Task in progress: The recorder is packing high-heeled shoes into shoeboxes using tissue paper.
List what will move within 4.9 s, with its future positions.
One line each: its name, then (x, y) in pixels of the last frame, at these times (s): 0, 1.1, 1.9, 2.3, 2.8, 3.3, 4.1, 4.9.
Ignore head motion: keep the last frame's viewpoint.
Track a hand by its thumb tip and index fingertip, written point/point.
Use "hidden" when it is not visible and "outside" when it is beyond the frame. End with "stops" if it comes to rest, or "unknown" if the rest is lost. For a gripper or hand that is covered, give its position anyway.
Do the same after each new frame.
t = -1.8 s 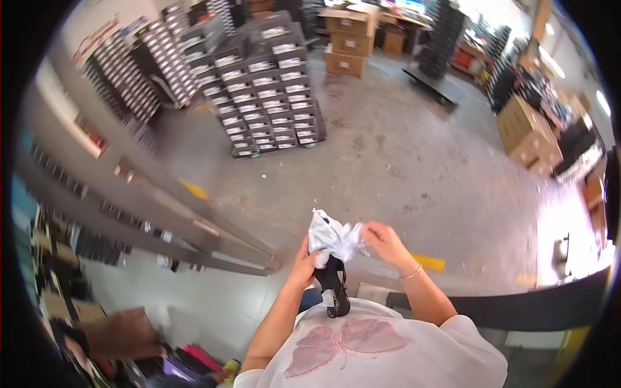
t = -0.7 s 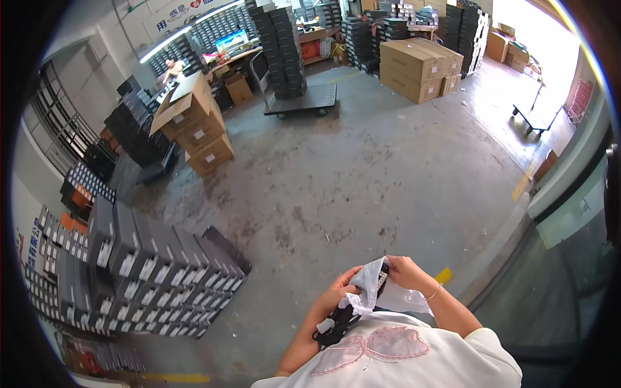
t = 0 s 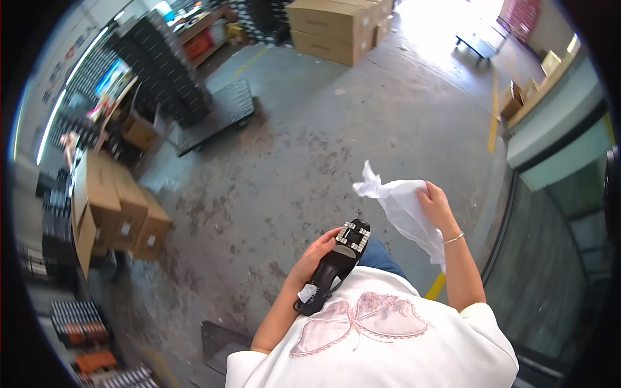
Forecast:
black high-heeled shoe with jeweled buckle: (335, 266) (275, 51) (245, 23) (231, 15) (209, 19) (184, 28) (168, 35) (168, 35)
white tissue paper sheet: (405, 209) (319, 61) (269, 31) (256, 23) (218, 23) (209, 21) (180, 27) (176, 32)
left hand: (335, 240)/(345, 230) (275, 44)/(283, 45) (245, 21)/(244, 23) (233, 13)/(233, 13) (209, 19)/(209, 21) (184, 28)/(184, 29) (176, 21)/(177, 25) (180, 25)/(182, 26)
right hand: (420, 190)/(419, 191) (319, 46)/(319, 47) (260, 18)/(260, 21) (253, 12)/(253, 14) (217, 13)/(216, 14) (206, 14)/(204, 15) (173, 18)/(173, 18) (184, 21)/(184, 22)

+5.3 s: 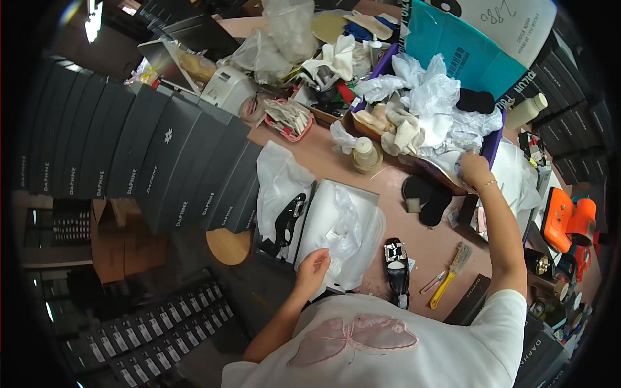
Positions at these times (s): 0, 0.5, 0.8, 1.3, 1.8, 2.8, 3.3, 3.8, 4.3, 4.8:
white tissue paper sheet: (342, 228) (351, 229) (352, 241) (294, 250) (300, 236) (303, 267) (314, 256) (323, 257) (297, 248) (321, 253)
left hand: (332, 259)/(327, 249) (352, 264)/(345, 259) (325, 273)/(324, 269) (253, 234)/(257, 219) (209, 216)/(215, 211) (281, 282)/(280, 273) (242, 225)/(245, 219) (265, 228)/(270, 225) (229, 222)/(234, 212) (260, 225)/(260, 218)
right hand: (467, 169)/(466, 162) (360, 240)/(366, 217) (377, 229)/(381, 210) (304, 276)/(305, 258) (336, 291)/(340, 290) (302, 293)/(306, 289) (375, 288)/(383, 282) (360, 265)/(368, 244) (318, 258)/(330, 257) (345, 263)/(350, 261)

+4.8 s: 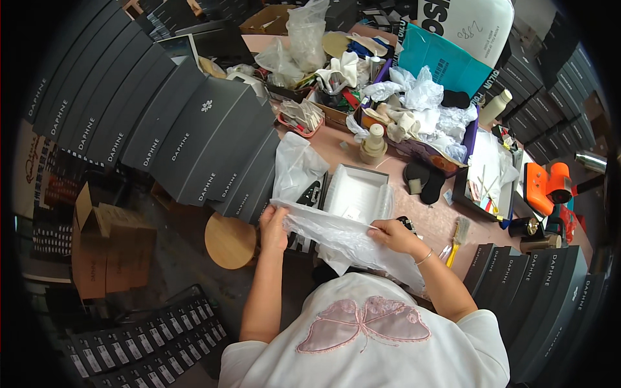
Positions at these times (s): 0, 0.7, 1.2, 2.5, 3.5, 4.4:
black high-heeled shoe with jeweled buckle: (309, 199) (309, 199) (309, 199) (351, 282) (356, 283) (334, 254)
white tissue paper sheet: (342, 236) (337, 233) (365, 215) (342, 231) (334, 241) (342, 237)
left hand: (286, 208)/(286, 201) (285, 197)/(286, 198) (296, 217)/(288, 209) (357, 275)/(365, 246) (345, 276)/(361, 251) (337, 249)/(337, 222)
right hand: (370, 235)/(372, 236) (368, 224)/(370, 204) (386, 224)/(388, 220) (390, 259)/(380, 252) (400, 249)/(387, 239) (355, 276)/(353, 247)

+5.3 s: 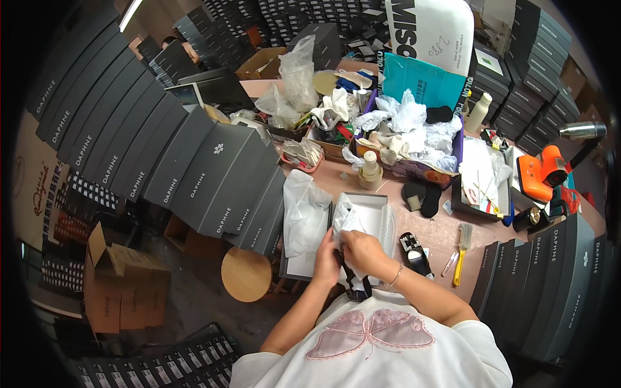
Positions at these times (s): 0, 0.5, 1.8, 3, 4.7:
black high-heeled shoe with jeweled buckle: (349, 262) (354, 258) (361, 263) stops
white tissue paper sheet: (346, 220) (349, 222) (349, 229) (358, 232) (352, 233)
left hand: (335, 240)/(337, 225) (351, 240)/(335, 213) (358, 250)/(353, 223) (354, 241)/(353, 218) (349, 229)/(361, 227)
right hand: (345, 247)/(347, 240) (361, 265)/(357, 257) (363, 242)/(355, 220) (371, 239)/(363, 219) (363, 234)/(357, 221)

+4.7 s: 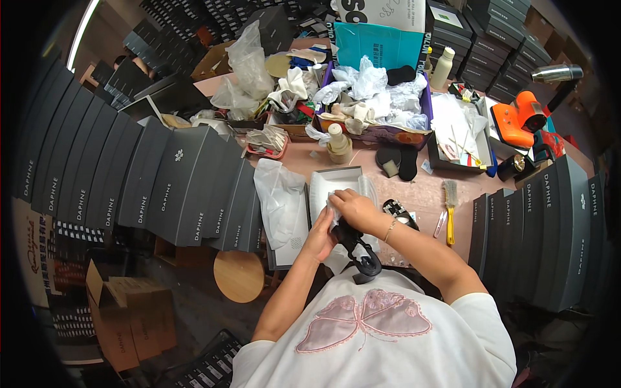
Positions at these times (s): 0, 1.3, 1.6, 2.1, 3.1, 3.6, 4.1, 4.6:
black high-heeled shoe with jeweled buckle: (350, 241) (346, 244) (344, 250) (346, 256) (334, 242) (331, 255) (327, 250) (328, 249)
white tissue paper sheet: (332, 211) (331, 197) (324, 205) (328, 209) (315, 210) (328, 230) (329, 232) (333, 224)
left hand: (327, 207)/(340, 203) (323, 211)/(340, 207) (324, 214)/(342, 211) (327, 220)/(344, 221) (319, 203)/(336, 200) (314, 209)/(335, 206) (323, 232)/(329, 210) (329, 238)/(324, 217)
right hand: (343, 210)/(334, 198) (348, 201)/(341, 197) (345, 228)/(343, 225) (345, 236)/(345, 234) (350, 231)/(363, 219) (348, 249)/(332, 234) (354, 202)/(359, 187) (358, 200)/(361, 201)

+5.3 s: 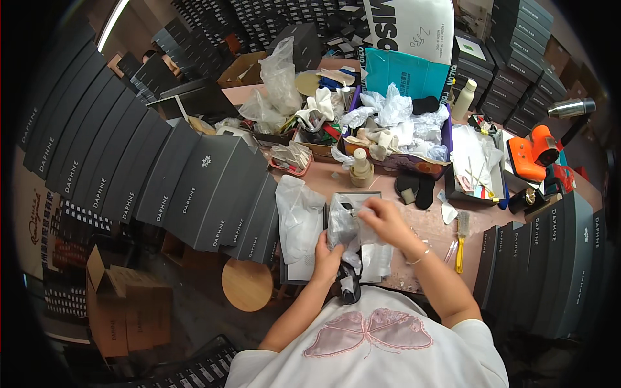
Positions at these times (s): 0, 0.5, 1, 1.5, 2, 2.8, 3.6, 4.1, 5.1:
black high-heeled shoe with jeweled buckle: (346, 258) (357, 261) (361, 263) (357, 263) (306, 234) (293, 228) stops
white tissue paper sheet: (346, 225) (353, 227) (351, 224) (345, 223) (302, 197) (291, 199) stops
black high-heeled shoe with jeweled buckle: (418, 244) (418, 244) (418, 244) (418, 244) (418, 255) (402, 231) (404, 233) (407, 233) (405, 238)
white tissue paper sheet: (394, 107) (394, 107) (394, 107) (394, 107) (394, 107) (394, 107) (394, 107) (391, 96) (368, 249)
left hand: (344, 246)/(339, 229) (354, 241)/(345, 217) (359, 242)/(352, 216) (353, 247)/(343, 220) (318, 209)/(303, 190) (377, 228)/(395, 232) (387, 220)/(406, 234) (405, 245)/(390, 229) (325, 252)/(322, 246)
right hand: (360, 214)/(364, 213) (354, 266)/(349, 259) (363, 240)/(364, 215) (355, 236)/(356, 213) (421, 267)/(429, 252) (411, 244)/(408, 237) (445, 202)/(449, 192) (405, 101)/(403, 99) (420, 230)/(423, 230)

